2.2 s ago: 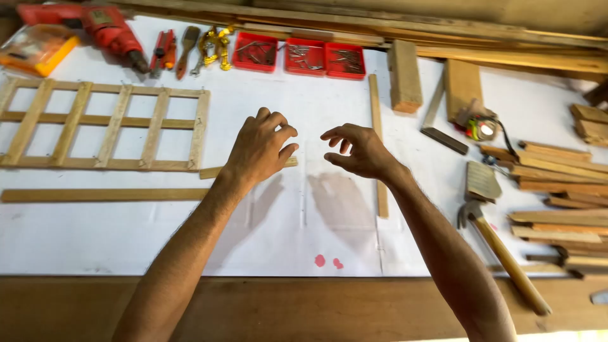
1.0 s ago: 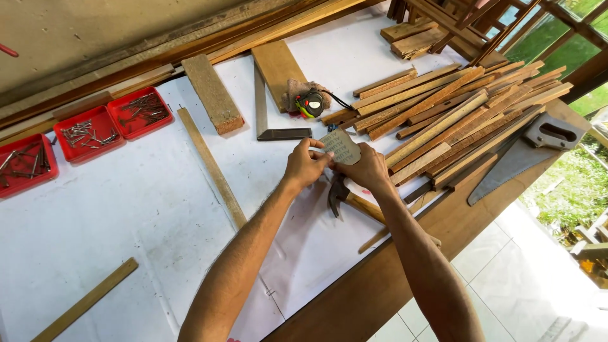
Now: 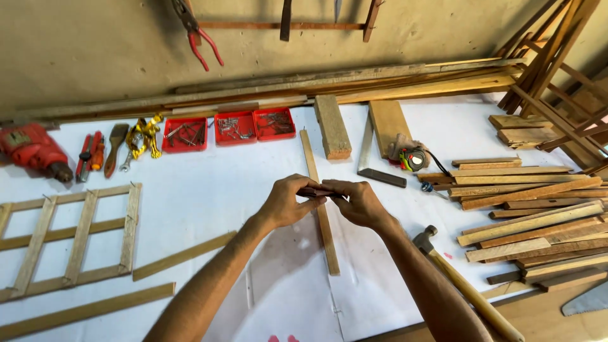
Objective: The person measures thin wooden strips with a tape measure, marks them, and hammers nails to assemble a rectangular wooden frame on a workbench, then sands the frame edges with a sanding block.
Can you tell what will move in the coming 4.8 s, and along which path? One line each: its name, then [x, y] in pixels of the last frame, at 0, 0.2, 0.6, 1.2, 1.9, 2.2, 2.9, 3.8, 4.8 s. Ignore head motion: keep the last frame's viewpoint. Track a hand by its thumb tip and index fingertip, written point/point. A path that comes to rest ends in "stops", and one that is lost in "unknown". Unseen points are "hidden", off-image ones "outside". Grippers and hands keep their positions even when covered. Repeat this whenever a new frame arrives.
folded sandpaper piece: [318, 191] [319, 209] [321, 218] [303, 183] [304, 172] [304, 180] [303, 172] [303, 165] [307, 198]
left hand: [324, 200]/[319, 190] [319, 217]/[317, 202] [313, 236]/[312, 213] [296, 197]/[298, 183] [290, 193]/[295, 172] [321, 226]/[294, 181] [315, 207]/[296, 181] [309, 186]/[298, 174] [301, 219]/[300, 202]
right hand: [329, 195]/[322, 182] [340, 210]/[321, 199] [334, 223]/[319, 212] [318, 193]/[305, 181] [310, 183]/[302, 170] [313, 195]/[302, 178] [316, 186]/[303, 173] [314, 180]/[304, 169] [323, 214]/[309, 199]

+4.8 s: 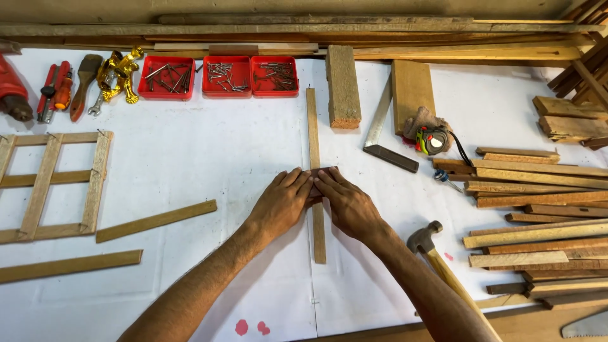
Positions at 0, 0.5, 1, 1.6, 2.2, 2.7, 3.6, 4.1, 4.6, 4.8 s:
folded sandpaper piece: [315, 181] [310, 149] [318, 202] [317, 161] [322, 160] [318, 203] [318, 141] [315, 197] [312, 147] [312, 151]
left hand: [306, 199]/[307, 179] [299, 163]/[301, 148] [301, 209]/[310, 191] [303, 174]/[308, 158] [308, 170]/[312, 154] [310, 220]/[312, 201] [304, 151]/[310, 137] [305, 218]/[309, 196] [300, 162]/[306, 143] [314, 174]/[307, 149]
right hand: [331, 197]/[317, 179] [322, 161]/[309, 145] [343, 212]/[320, 199] [328, 172]/[318, 152] [342, 168]/[323, 148] [334, 216]/[317, 197] [341, 149]/[316, 135] [331, 210]/[316, 193] [324, 156]/[312, 140] [324, 161]/[313, 144]

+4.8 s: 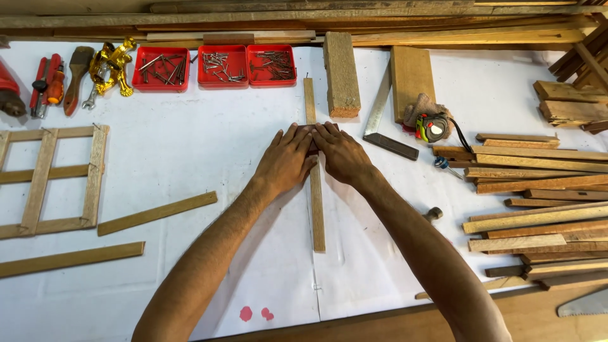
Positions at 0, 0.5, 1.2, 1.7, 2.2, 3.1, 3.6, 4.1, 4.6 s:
folded sandpaper piece: [313, 137] [312, 150] [310, 143] [310, 137] [308, 119] [310, 130] [317, 124] [354, 160] [484, 199]
left hand: [316, 159]/[308, 134] [323, 203]/[304, 148] [324, 187]/[303, 149] [327, 187]/[303, 140] [302, 134]/[304, 114] [298, 149]/[302, 130] [301, 143]/[306, 114] [345, 165]/[336, 159] [478, 180]/[482, 164]
right hand: [326, 147]/[314, 130] [328, 164]/[312, 144] [320, 161]/[310, 139] [328, 150]/[313, 133] [326, 128]/[311, 111] [319, 143]/[310, 125] [342, 136]/[326, 115] [376, 167]/[362, 151] [504, 201]/[508, 188]

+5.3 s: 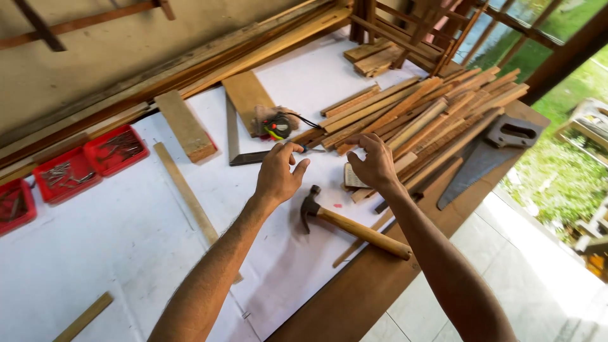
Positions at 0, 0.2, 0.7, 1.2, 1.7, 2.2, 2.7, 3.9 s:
thin wooden strip: [196, 210] [196, 210] [196, 210] [196, 210] [203, 221] [111, 262] outside [144, 235]
left hand: [309, 163]/[301, 151] [267, 172]/[258, 162] [194, 208]/[183, 199] [180, 213]/[178, 204] [186, 214]/[182, 206] [98, 251]/[107, 242] outside [64, 272]/[36, 268]
right hand: [350, 154]/[348, 142] [306, 159]/[302, 148] [213, 202]/[209, 193] [192, 214]/[199, 196] [198, 214]/[207, 200] [131, 241]/[119, 247] outside [153, 242]/[148, 228]

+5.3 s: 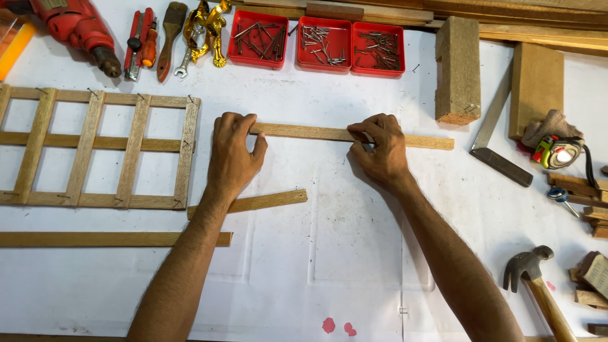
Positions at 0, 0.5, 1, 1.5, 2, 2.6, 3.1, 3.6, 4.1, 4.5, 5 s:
thin wooden strip: [346, 135] [337, 144] stops
black and green tape measure: [558, 153] [558, 153] [558, 153] [542, 151] [576, 161] [529, 160] [342, 166] [327, 191] [336, 178] [336, 177] [332, 185]
left hand: [261, 136]/[254, 118] [273, 134]/[260, 118] [526, 151]/[532, 131] [560, 168]/[566, 143] [587, 173]/outside [600, 207]/[579, 165] [324, 168]/[329, 161] [320, 135]/[313, 137] [323, 141]/[324, 137] [326, 138]/[323, 139] [329, 140]/[325, 139]
right hand: [359, 143]/[352, 129] [378, 151]/[378, 128] [579, 254]/[576, 221] [607, 176]/outside [598, 182]/outside outside [324, 221]/[351, 176] [321, 190]/[316, 198] [341, 154]/[322, 185] [343, 152]/[322, 184] [335, 169]/[323, 191]

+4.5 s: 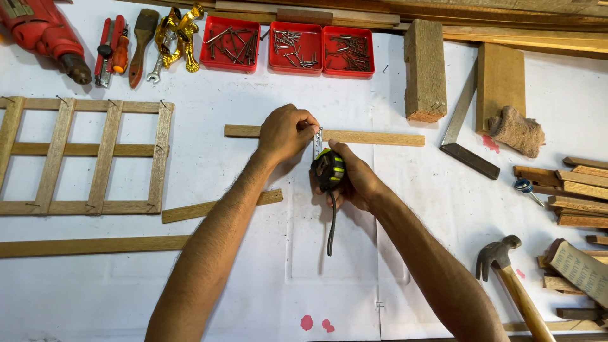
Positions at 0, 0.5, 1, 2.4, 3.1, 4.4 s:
black and green tape measure: [329, 169] [326, 180] [368, 197] [330, 134] [331, 151] [421, 145]
left hand: [318, 129]/[315, 130] [321, 131]/[317, 129] [335, 176]/[334, 158] [214, 129]/[210, 122] [253, 144]/[251, 137] [311, 132]/[309, 128]
right hand: [335, 141]/[316, 175] [328, 157]/[317, 182] [367, 219]/[367, 168] [316, 137]/[313, 132] [318, 158]/[314, 145] [404, 157]/[409, 130]

